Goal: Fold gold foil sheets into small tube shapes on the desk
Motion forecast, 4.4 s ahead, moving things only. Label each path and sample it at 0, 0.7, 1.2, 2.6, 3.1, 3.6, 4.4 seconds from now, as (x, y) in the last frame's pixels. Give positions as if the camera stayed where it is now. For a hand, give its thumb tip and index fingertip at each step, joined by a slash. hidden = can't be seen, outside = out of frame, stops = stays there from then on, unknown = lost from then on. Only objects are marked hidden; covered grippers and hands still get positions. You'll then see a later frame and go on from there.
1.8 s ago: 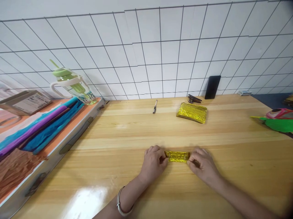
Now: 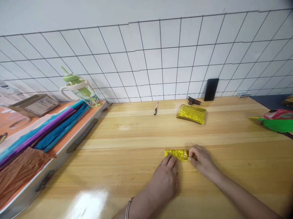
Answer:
folded gold foil sheet: (177, 155) (177, 155) (177, 155) (178, 161) (179, 160) (179, 161) (177, 159)
left hand: (178, 175)/(182, 162) (183, 185)/(184, 164) (175, 185)/(177, 164) (180, 158)/(183, 155) (177, 185)/(180, 160) (169, 173)/(177, 163) (165, 170)/(173, 165)
right hand: (192, 158)/(192, 158) (180, 179)/(176, 162) (187, 177)/(181, 163) (192, 153)/(185, 144) (192, 158)/(184, 149) (194, 164)/(184, 151) (193, 160)/(185, 156)

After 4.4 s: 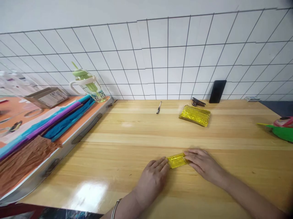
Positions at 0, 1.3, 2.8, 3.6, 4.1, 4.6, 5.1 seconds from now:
left hand: (164, 170)/(171, 166) (166, 163)/(169, 166) (164, 167)/(167, 168) (163, 166)/(163, 169) (162, 166)/(163, 166) (164, 172)/(179, 163) (171, 175)/(179, 165)
right hand: (192, 163)/(185, 158) (189, 158)/(187, 160) (189, 160)/(189, 163) (189, 159)/(190, 161) (190, 159)/(192, 159) (192, 161)/(183, 161) (184, 173)/(179, 165)

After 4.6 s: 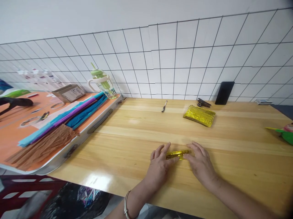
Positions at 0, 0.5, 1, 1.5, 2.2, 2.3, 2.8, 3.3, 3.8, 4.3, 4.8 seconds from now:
left hand: (165, 164)/(180, 158) (172, 168)/(179, 159) (170, 173)/(175, 161) (161, 172)/(168, 163) (165, 173)/(171, 163) (171, 177)/(176, 166) (183, 185)/(183, 164) (169, 174)/(174, 166) (165, 170)/(171, 166) (168, 150)/(169, 151) (167, 152)/(169, 154)
right hand: (193, 157)/(184, 156) (185, 167)/(180, 159) (192, 164)/(185, 158) (198, 165)/(192, 158) (193, 165)/(188, 156) (193, 165)/(188, 156) (184, 173)/(178, 160) (188, 169)/(183, 157) (191, 164)/(184, 159) (184, 149)/(181, 147) (183, 148)/(181, 151)

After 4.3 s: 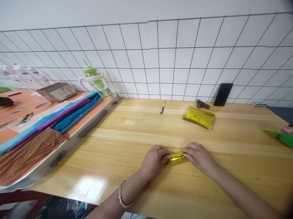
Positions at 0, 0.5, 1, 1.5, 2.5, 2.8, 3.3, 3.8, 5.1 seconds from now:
left hand: (168, 155)/(170, 156) (168, 157)/(169, 159) (167, 158)/(169, 162) (168, 161)/(172, 163) (169, 168)/(169, 169) (168, 163)/(168, 167) (168, 163)/(171, 161) (168, 164)/(172, 163) (171, 164)/(175, 163)
right hand: (186, 154)/(182, 152) (185, 153)/(182, 155) (185, 155)/(184, 158) (189, 156)/(183, 156) (192, 162)/(187, 160) (190, 157)/(188, 159) (189, 156)/(187, 158) (188, 157)/(184, 156) (188, 158)/(185, 156)

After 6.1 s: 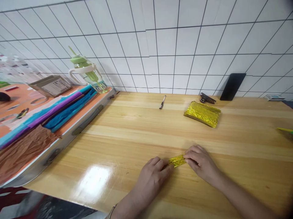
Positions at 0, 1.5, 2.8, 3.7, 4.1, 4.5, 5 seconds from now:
folded gold foil sheet: (176, 161) (176, 162) (171, 165) (173, 165) (179, 161) (188, 152) (188, 142)
left hand: (169, 171)/(176, 167) (174, 211)/(174, 173) (164, 205)/(171, 175) (171, 171)/(168, 165) (172, 166)/(172, 164) (187, 159)/(181, 159) (188, 146)/(186, 151)
right hand: (188, 159)/(185, 159) (181, 196)/(172, 170) (182, 182)/(176, 162) (184, 177)/(176, 162) (191, 171)/(188, 153) (191, 156)/(189, 151) (191, 140)/(190, 145)

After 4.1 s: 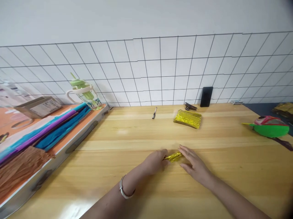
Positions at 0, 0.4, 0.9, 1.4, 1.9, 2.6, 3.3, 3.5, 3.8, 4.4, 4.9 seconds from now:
folded gold foil sheet: (173, 157) (178, 148) (178, 140) (179, 140) (180, 142) (176, 141) (179, 143) (179, 143) (180, 142) (182, 145) (180, 146)
left hand: (168, 162)/(167, 161) (178, 153)/(174, 155) (178, 143)/(177, 148) (179, 145)/(180, 150) (181, 149)/(179, 153) (177, 144)/(173, 145) (174, 146)/(174, 142) (173, 147)/(176, 142) (174, 147)/(178, 141) (176, 149)/(180, 142) (174, 148)/(177, 141)
right hand: (183, 163)/(179, 149) (181, 149)/(180, 148) (179, 137)/(180, 143) (180, 138)/(181, 144) (187, 135)/(184, 143) (179, 142)/(181, 146) (179, 141)/(180, 141) (179, 142)/(179, 141) (179, 143)/(179, 141) (179, 148)/(178, 140) (180, 145)/(181, 134)

